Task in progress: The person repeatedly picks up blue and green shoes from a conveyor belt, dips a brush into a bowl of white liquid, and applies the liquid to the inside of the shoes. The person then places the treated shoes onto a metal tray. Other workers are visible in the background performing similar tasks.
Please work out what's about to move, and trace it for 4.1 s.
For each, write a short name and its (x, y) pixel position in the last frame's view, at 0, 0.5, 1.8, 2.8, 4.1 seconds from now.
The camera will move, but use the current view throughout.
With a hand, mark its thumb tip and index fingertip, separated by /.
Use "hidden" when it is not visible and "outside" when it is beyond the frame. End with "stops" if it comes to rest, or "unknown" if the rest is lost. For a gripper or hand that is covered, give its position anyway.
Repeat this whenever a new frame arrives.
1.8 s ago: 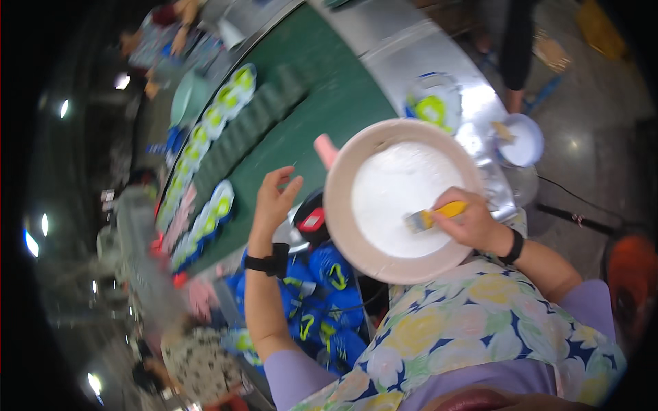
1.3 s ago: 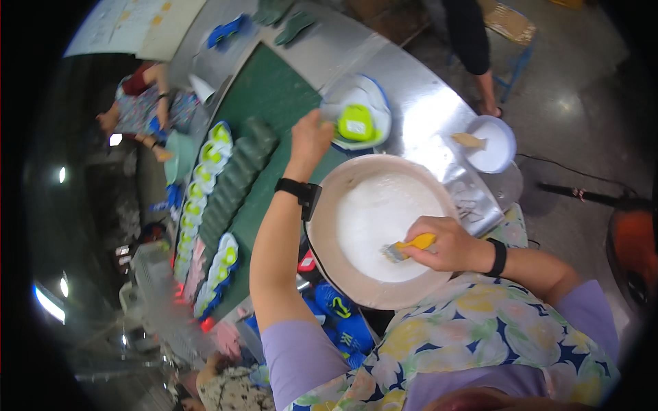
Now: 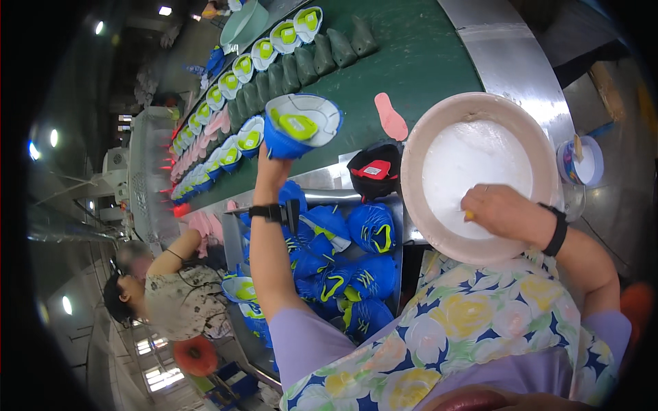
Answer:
yellow-handled brush: (469, 215) (552, 158) (538, 165) (524, 151) (551, 129)
blue and green shoe upper: (301, 125) (415, 179) (448, 197) (422, 177) (504, 204)
left hand: (283, 137)/(281, 123) (395, 146)/(405, 133) (434, 155)/(458, 163) (392, 133)/(430, 134) (438, 137)/(478, 134)
right hand: (469, 221)/(468, 209) (549, 167)/(554, 153) (532, 187)/(535, 164) (518, 165)/(522, 152) (543, 143)/(553, 132)

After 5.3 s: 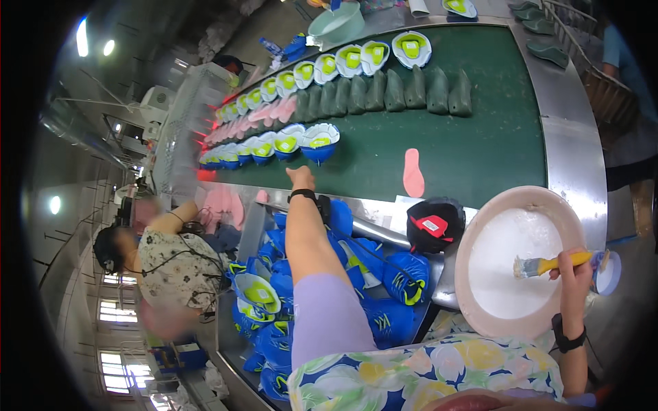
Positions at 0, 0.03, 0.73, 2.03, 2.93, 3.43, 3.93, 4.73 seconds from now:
yellow-handled brush: (551, 264) (552, 263) (557, 289) (547, 290) (542, 294) (544, 301) (545, 298) (532, 281)
pink insole: (413, 173) (413, 173) (402, 165) (284, 191) hidden hidden hidden hidden
black and red shoe upper: (435, 225) (435, 225) (435, 225) (430, 218) (515, 166) (578, 188) (585, 201) (585, 201)
left hand: (308, 157)/(296, 154) (308, 155)/(300, 154) (404, 172)/(397, 172) (414, 204)/(412, 201) (513, 135)/(523, 128) (600, 182)/(608, 188) (567, 165)/(585, 159) (405, 274)/(403, 257)
right hand: (565, 251)/(565, 253) (566, 254)/(566, 255) (565, 283)/(567, 281) (555, 284)/(557, 282) (541, 294)/(546, 291) (538, 305)/(546, 298) (546, 297)/(550, 292) (535, 281)/(539, 275)

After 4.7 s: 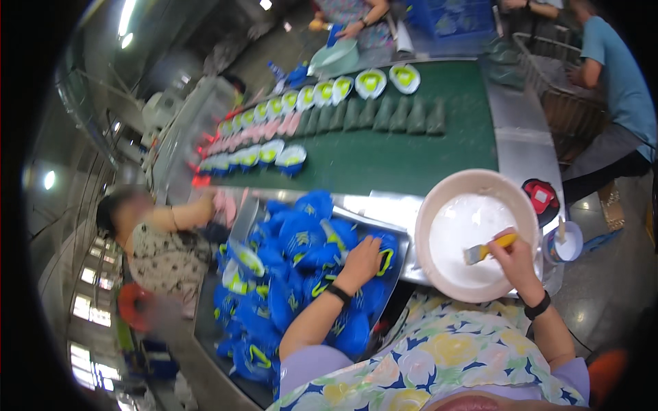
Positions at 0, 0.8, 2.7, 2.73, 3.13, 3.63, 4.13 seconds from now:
yellow-handled brush: (489, 248) (523, 208) (525, 210) (522, 207) (534, 199) (531, 194) (524, 229)
blue and green shoe upper: (380, 254) (425, 222) (451, 233) (453, 233) (455, 225) (463, 224) (435, 147)
left hand: (379, 255)/(378, 240) (404, 216)/(411, 199) (438, 206)/(450, 204) (440, 205)/(451, 202) (444, 199)/(448, 190) (451, 191)/(459, 184) (423, 150)/(427, 149)
right hand: (491, 246)/(495, 243) (520, 212)/(523, 202) (515, 217)/(518, 210) (516, 214)/(518, 205) (529, 215)/(534, 203) (527, 204)/(537, 194) (529, 226)/(530, 228)

